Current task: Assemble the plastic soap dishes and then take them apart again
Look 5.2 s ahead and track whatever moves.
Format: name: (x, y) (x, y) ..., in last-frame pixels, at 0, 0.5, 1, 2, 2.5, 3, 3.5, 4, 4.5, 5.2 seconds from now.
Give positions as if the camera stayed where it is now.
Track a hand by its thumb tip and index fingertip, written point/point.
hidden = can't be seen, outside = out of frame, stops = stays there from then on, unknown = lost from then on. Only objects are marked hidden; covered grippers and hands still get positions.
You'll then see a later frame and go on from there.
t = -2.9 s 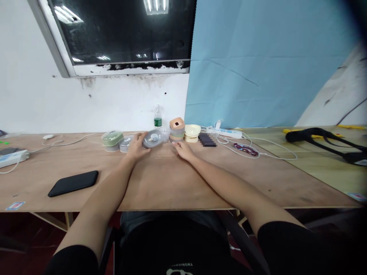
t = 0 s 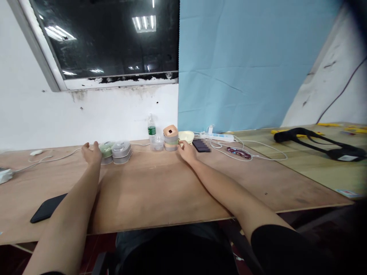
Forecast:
cream soap dish base: (186, 135) (186, 137) (183, 138) (155, 168) (154, 174) (154, 174) (154, 174) (154, 174) (154, 174) hidden
pink slotted soap dish body: (170, 131) (170, 131) (170, 131) (170, 132) (172, 149) (158, 150) (154, 152) (157, 157) (157, 169) (155, 169)
left hand: (96, 142)/(89, 143) (155, 162)/(156, 156) (152, 160)/(151, 152) (159, 177)/(157, 161) (155, 161)/(142, 142) (151, 158)/(141, 141) (143, 152)/(142, 149) (148, 155)/(147, 152) (150, 160)/(146, 167) (148, 161)/(145, 168)
right hand: (179, 146)/(179, 143) (187, 143)/(190, 140) (193, 139)/(196, 133) (173, 139)/(173, 133) (166, 163)/(166, 160) (161, 166)/(160, 166) (164, 163)/(165, 158) (167, 158)/(165, 148) (165, 163)/(164, 165) (155, 146)/(157, 139)

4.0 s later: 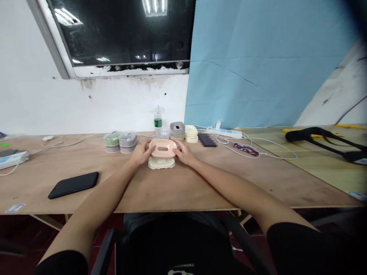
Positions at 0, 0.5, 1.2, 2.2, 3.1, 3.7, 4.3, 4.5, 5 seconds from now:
pink slotted soap dish body: (163, 148) (162, 159) (161, 160) (161, 160) (165, 158) (163, 156) (155, 148) (149, 146) (145, 144)
clear plastic lid: (163, 133) (163, 133) (161, 136) (160, 147) (164, 151) (163, 151) (154, 145) (149, 143) (144, 142)
left hand: (155, 145)/(154, 143) (156, 151)/(151, 158) (154, 152)/(150, 159) (155, 147)/(153, 137) (162, 153)/(159, 147) (161, 160)/(158, 146) (155, 151)/(152, 145) (153, 150)/(147, 146) (148, 148)/(146, 143)
right hand: (173, 149)/(171, 140) (170, 155)/(169, 157) (162, 138)/(163, 131) (168, 145)/(168, 150) (170, 146)/(171, 153) (167, 149)/(175, 156) (190, 139)/(193, 135) (192, 140)/(198, 131) (193, 138)/(195, 135)

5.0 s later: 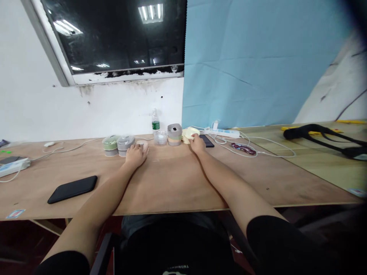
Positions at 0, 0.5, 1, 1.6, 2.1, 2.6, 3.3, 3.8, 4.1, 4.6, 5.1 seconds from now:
cream soap dish base: (191, 134) (160, 144) (157, 161) (161, 166) (166, 163) (165, 162) (164, 158) (166, 161) (166, 163) hidden hidden
grey slotted soap dish body: (174, 129) (174, 129) (174, 129) (178, 126) (161, 133) (164, 145) (172, 143) (166, 149) (164, 154) (163, 156) (165, 158)
left hand: (146, 151)/(144, 146) (142, 149)/(144, 143) (160, 164)/(160, 156) (164, 171)/(164, 163) (163, 158)/(163, 147) (160, 159)/(158, 147) (162, 163)/(158, 148) (161, 158)/(156, 142) (158, 159)/(155, 148) (160, 166)/(156, 157) (161, 166)/(159, 157)
right hand: (191, 139)/(193, 137) (165, 155)/(165, 151) (172, 145)/(172, 139) (180, 140)/(177, 134) (167, 147)/(169, 146) (171, 153)/(177, 152) (177, 140)/(178, 141) (174, 144)/(172, 144) (172, 149)/(173, 155) (171, 149)/(173, 148) (177, 142)/(179, 133)

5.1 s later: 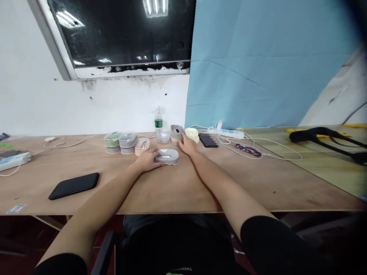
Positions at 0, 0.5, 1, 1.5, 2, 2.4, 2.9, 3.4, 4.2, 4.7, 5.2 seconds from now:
grey slotted soap dish body: (167, 157) (165, 157) (165, 157) (165, 157) (165, 157) (165, 156) (165, 156) (164, 157) (143, 140) stops
clear plastic lid: (163, 134) (162, 135) (164, 136) (165, 138) (166, 148) (164, 152) (164, 151) (164, 152) (143, 137) stops
cream soap dish base: (192, 133) (192, 133) (192, 133) (192, 133) (192, 133) (192, 133) (192, 133) (192, 133) (192, 133) (191, 132) (197, 124)
left hand: (163, 164)/(161, 155) (162, 159)/(155, 156) (160, 156)/(156, 154) (161, 155)/(156, 153) (164, 155)/(157, 139) (162, 160)/(153, 157) (159, 162)/(152, 159) (160, 166)/(159, 147) (146, 146)/(136, 137) (146, 144)/(136, 136) (157, 152)/(158, 146)
right hand: (179, 140)/(182, 131) (167, 141)/(165, 134) (167, 144)/(167, 140) (172, 138)/(174, 136) (177, 142)/(179, 152) (173, 146)/(175, 154) (171, 147)/(174, 153) unknown

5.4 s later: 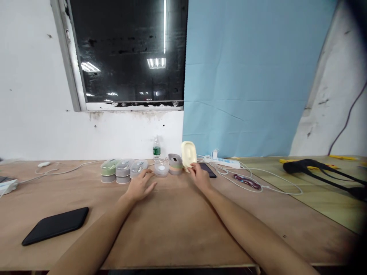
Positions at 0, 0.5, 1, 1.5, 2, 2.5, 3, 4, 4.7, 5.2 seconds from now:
cream soap dish base: (189, 155) (171, 194) (170, 193) (167, 190) (168, 195) (168, 195) hidden hidden hidden hidden
grey slotted soap dish body: (175, 160) (175, 160) (175, 159) (177, 154) (168, 176) (166, 186) (167, 188) stops
clear plastic lid: (161, 167) (161, 167) (161, 167) (161, 167) (161, 167) (161, 167) (161, 167) (161, 170) (166, 171) (166, 185)
left hand: (154, 182)/(155, 174) (164, 204)/(165, 194) (163, 201)/(163, 192) (161, 196)/(161, 186) (159, 186)/(154, 168) (160, 188)/(160, 181) (156, 183)/(159, 183) (156, 180)/(149, 164) (155, 178)/(150, 166) (158, 184)/(156, 179)
right hand: (189, 169)/(190, 165) (182, 183)/(174, 177) (176, 168)/(176, 162) (179, 166)/(183, 163) (181, 172)/(181, 179) (174, 178)/(178, 184) (174, 180)/(177, 185) (170, 179)/(174, 177) (179, 167)/(178, 177) (175, 176)/(179, 185)

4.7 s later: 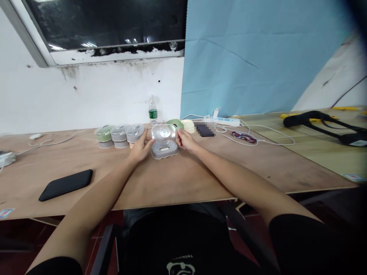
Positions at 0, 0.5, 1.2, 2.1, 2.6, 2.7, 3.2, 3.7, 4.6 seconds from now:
grey slotted soap dish body: (165, 150) (166, 150) (166, 149) (165, 147) (122, 116) (103, 116) (102, 129) stops
clear plastic lid: (164, 133) (165, 146) (165, 145) (165, 143) (122, 112) (102, 112) (101, 125) stops
cream soap dish base: (188, 125) (188, 125) (188, 125) (188, 125) (188, 125) (188, 125) (188, 125) (188, 125) (193, 120)
left hand: (153, 140)/(147, 129) (156, 145)/(155, 141) (162, 156)/(157, 139) (162, 157)/(159, 136) (126, 131)/(109, 116) (112, 126)/(89, 118) (105, 129)/(88, 126) (118, 128)/(111, 120) (168, 151)/(167, 147)
right hand: (178, 127)/(177, 137) (173, 137)/(178, 145) (173, 139)/(174, 145) (174, 138)/(174, 141) (173, 136)/(172, 140) (173, 137)/(171, 142) (173, 138)/(172, 143) (184, 130)/(183, 134) (191, 128)/(190, 126)

